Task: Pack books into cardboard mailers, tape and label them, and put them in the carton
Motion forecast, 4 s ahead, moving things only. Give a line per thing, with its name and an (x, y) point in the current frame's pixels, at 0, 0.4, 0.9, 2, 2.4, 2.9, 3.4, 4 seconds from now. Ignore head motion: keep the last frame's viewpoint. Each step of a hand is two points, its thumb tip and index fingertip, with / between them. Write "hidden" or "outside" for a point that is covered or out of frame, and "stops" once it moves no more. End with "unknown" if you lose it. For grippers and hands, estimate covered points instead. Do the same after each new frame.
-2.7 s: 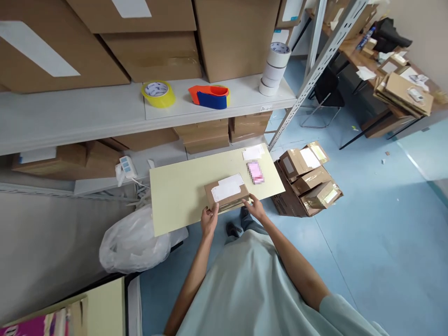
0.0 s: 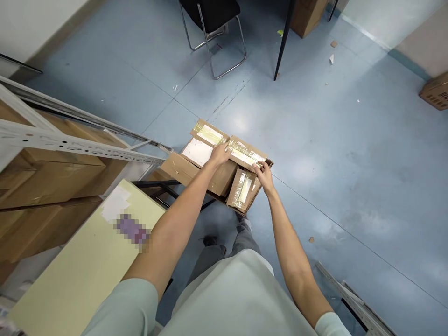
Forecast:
left hand: (231, 149)/(228, 145) (211, 175)/(210, 167) (114, 309)/(120, 289) outside outside outside outside outside
right hand: (254, 164)/(256, 160) (248, 175)/(249, 170) (154, 268)/(160, 250) outside outside outside outside outside

